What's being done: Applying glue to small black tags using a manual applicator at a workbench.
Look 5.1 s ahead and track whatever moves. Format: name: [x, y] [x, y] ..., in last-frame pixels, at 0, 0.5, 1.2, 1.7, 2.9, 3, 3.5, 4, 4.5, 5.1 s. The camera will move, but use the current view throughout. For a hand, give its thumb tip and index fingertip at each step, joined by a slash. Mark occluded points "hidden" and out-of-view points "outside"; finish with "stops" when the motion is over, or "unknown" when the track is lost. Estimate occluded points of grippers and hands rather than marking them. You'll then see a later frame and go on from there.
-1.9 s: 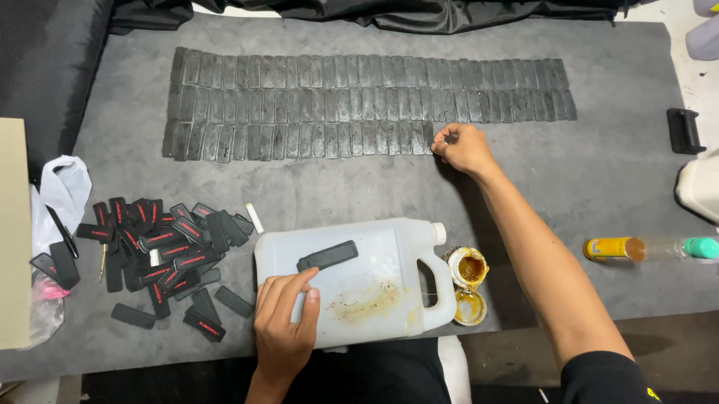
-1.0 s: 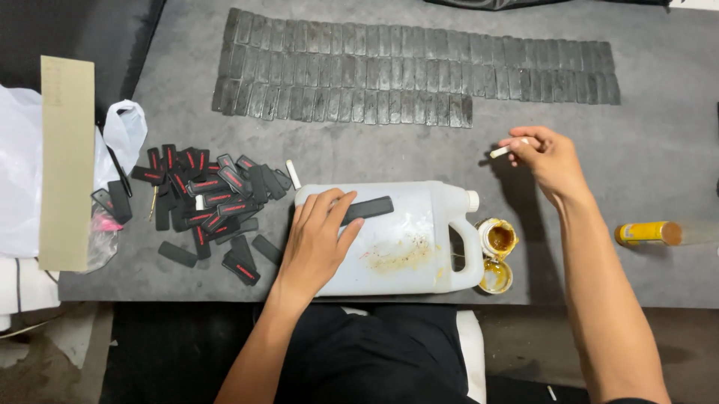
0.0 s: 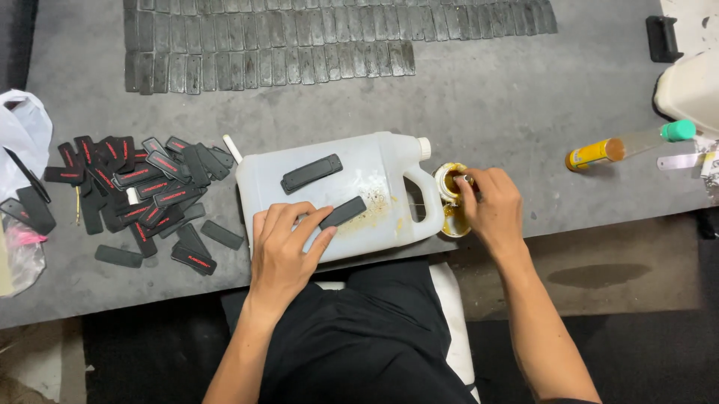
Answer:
white glue applicator stick: [466, 180] [498, 179] [544, 201] [348, 223] [335, 218] [322, 228] [337, 223] [326, 226] [322, 230] [330, 234]
left hand: [336, 227]/[329, 212] [333, 231]/[328, 216] [328, 236]/[317, 218] [316, 233]/[310, 220] [274, 233]/[291, 213] stops
right hand: [457, 178]/[464, 173] [513, 178]/[509, 175] [559, 209]/[563, 198] [345, 225]/[343, 219] [345, 216]/[338, 214] [333, 229]/[322, 226] [347, 226]/[338, 222] [336, 230]/[326, 228] [334, 234]/[324, 231] [338, 239]/[332, 239]

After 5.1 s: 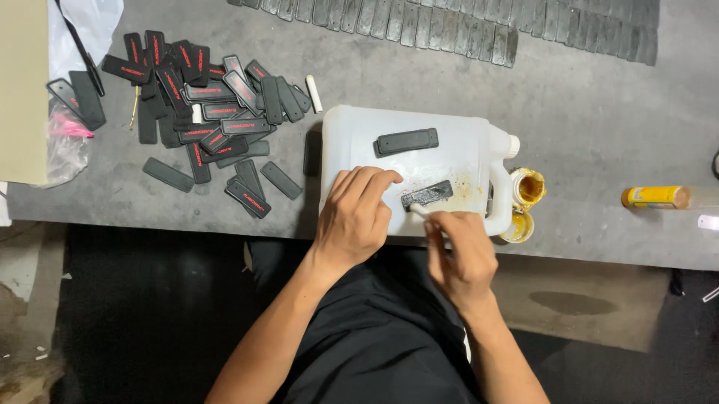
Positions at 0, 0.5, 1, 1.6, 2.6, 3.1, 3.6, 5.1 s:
white glue applicator stick: [424, 212] [459, 184] [444, 193] [457, 190] [457, 198] [424, 210] [440, 207] [541, 207]
black rectangular tag: [427, 195] [427, 195] [427, 195] [427, 195] [427, 195] [427, 195] [427, 195] [460, 212]
left hand: [372, 198]/[399, 179] [372, 198]/[399, 179] [373, 198]/[400, 179] [374, 198]/[402, 180] [374, 198]/[400, 179] [372, 199]/[400, 179] [371, 200]/[398, 180] [450, 220]/[455, 202]
right hand: [430, 219]/[426, 218] [466, 183]/[464, 179] [451, 194]/[449, 189] [466, 192]/[461, 188] [465, 205]/[463, 200] [430, 216]/[427, 214] [448, 213]/[445, 209] [583, 223]/[583, 217]

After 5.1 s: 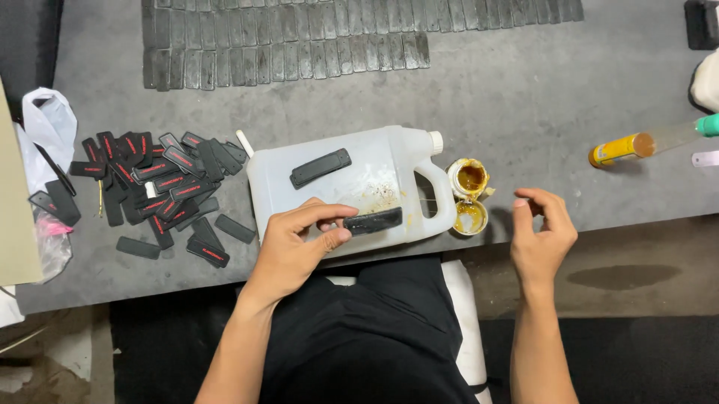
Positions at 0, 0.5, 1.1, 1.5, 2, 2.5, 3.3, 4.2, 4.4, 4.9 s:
black rectangular tag: [373, 221] [412, 259] [460, 99] [444, 58] [437, 51] stops
left hand: [351, 232]/[352, 214] [395, 248]/[409, 233] [356, 209]/[361, 184] [370, 214]/[370, 186] [371, 214]/[369, 179] [368, 213]/[367, 179] [365, 215]/[366, 182] [362, 224]/[366, 189] [361, 224]/[364, 189] [340, 212]/[334, 181]
right hand: [521, 199]/[518, 193] [429, 255]/[419, 263] [474, 103]/[472, 106] [455, 62]/[454, 65] [450, 56]/[447, 53] [451, 52]/[443, 52] [454, 52]/[445, 54] [455, 43]/[446, 54] [450, 38]/[443, 42] [462, 42]/[456, 35]

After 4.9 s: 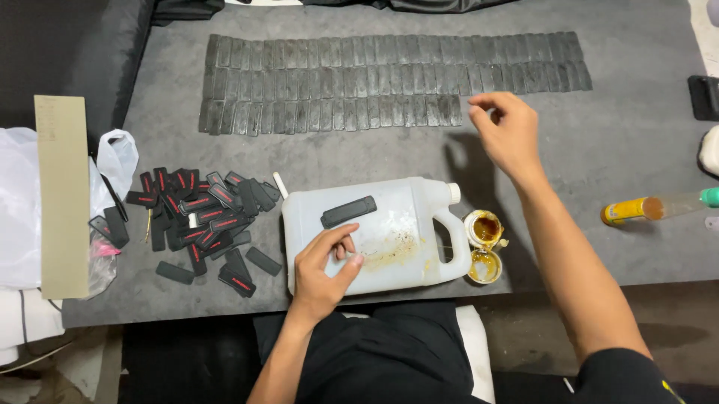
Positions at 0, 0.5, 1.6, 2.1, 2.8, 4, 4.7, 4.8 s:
white glue applicator stick: [501, 242] [507, 243] [497, 228] [509, 228] [614, 261] [355, 249] [353, 252] [346, 251]
black rectangular tag: [349, 210] [352, 208] [377, 247] [377, 247] [375, 247] stops
left hand: [360, 254]/[357, 226] [348, 219]/[345, 202] [369, 259]/[368, 246] [363, 256]/[364, 245] [351, 259]/[355, 242] [322, 248]/[337, 237] stops
right hand: [476, 110]/[471, 103] [503, 258]/[506, 244] [498, 229]/[499, 223] [525, 222]/[517, 226] [651, 269]/[646, 266] [367, 251]/[365, 250] [368, 251]/[363, 249] [361, 253]/[355, 251]

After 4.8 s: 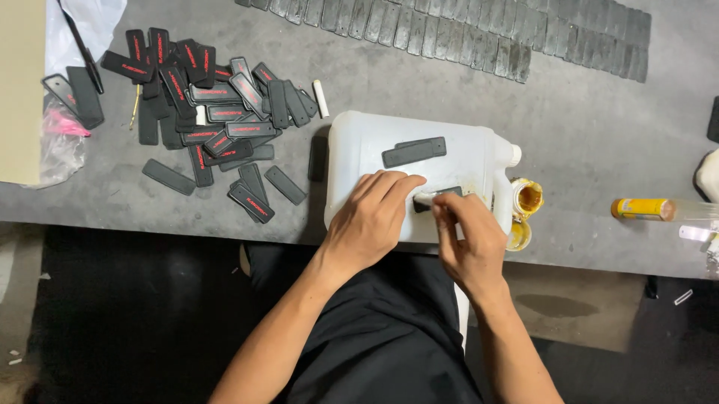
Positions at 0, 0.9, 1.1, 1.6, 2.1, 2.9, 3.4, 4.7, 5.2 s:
white glue applicator stick: [428, 200] [453, 209] [436, 211] [453, 205] [449, 204] [478, 191] [473, 192] [476, 197] [458, 203]
left hand: [399, 190]/[423, 180] [400, 190]/[423, 181] [401, 191]/[423, 182] [402, 190]/[425, 181] [409, 194]/[426, 183] stops
right hand: [438, 204]/[432, 201] [465, 212]/[461, 210] [445, 216]/[440, 215] [467, 210]/[462, 208] [458, 210]/[454, 209] [482, 184]/[478, 183] [485, 195]/[480, 194] [486, 202]/[483, 199] [465, 205]/[463, 202]

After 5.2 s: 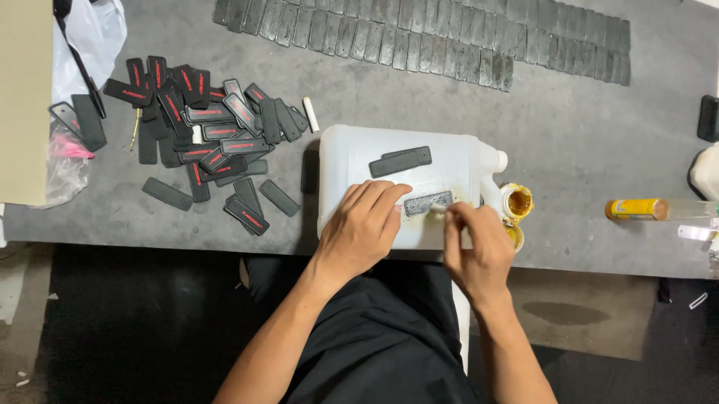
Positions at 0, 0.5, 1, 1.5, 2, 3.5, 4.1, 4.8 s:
white glue applicator stick: [443, 208] [493, 208] [530, 225] [524, 222] stops
black rectangular tag: [428, 203] [428, 203] [428, 203] [432, 204] [438, 212] [512, 87] [518, 83] [518, 81]
left hand: [396, 204]/[410, 189] [397, 205]/[410, 191] [403, 206]/[417, 188] [425, 217]/[426, 200] [431, 219]/[436, 218] [446, 200]/[437, 190] [438, 202]/[433, 192] [433, 206]/[432, 195]
right hand: [450, 209]/[447, 206] [504, 212]/[503, 211] [527, 230]/[535, 224] [563, 233]/[567, 230] [461, 216]/[455, 211] [530, 89]/[524, 93] [532, 87]/[526, 86] [532, 79]/[525, 79]

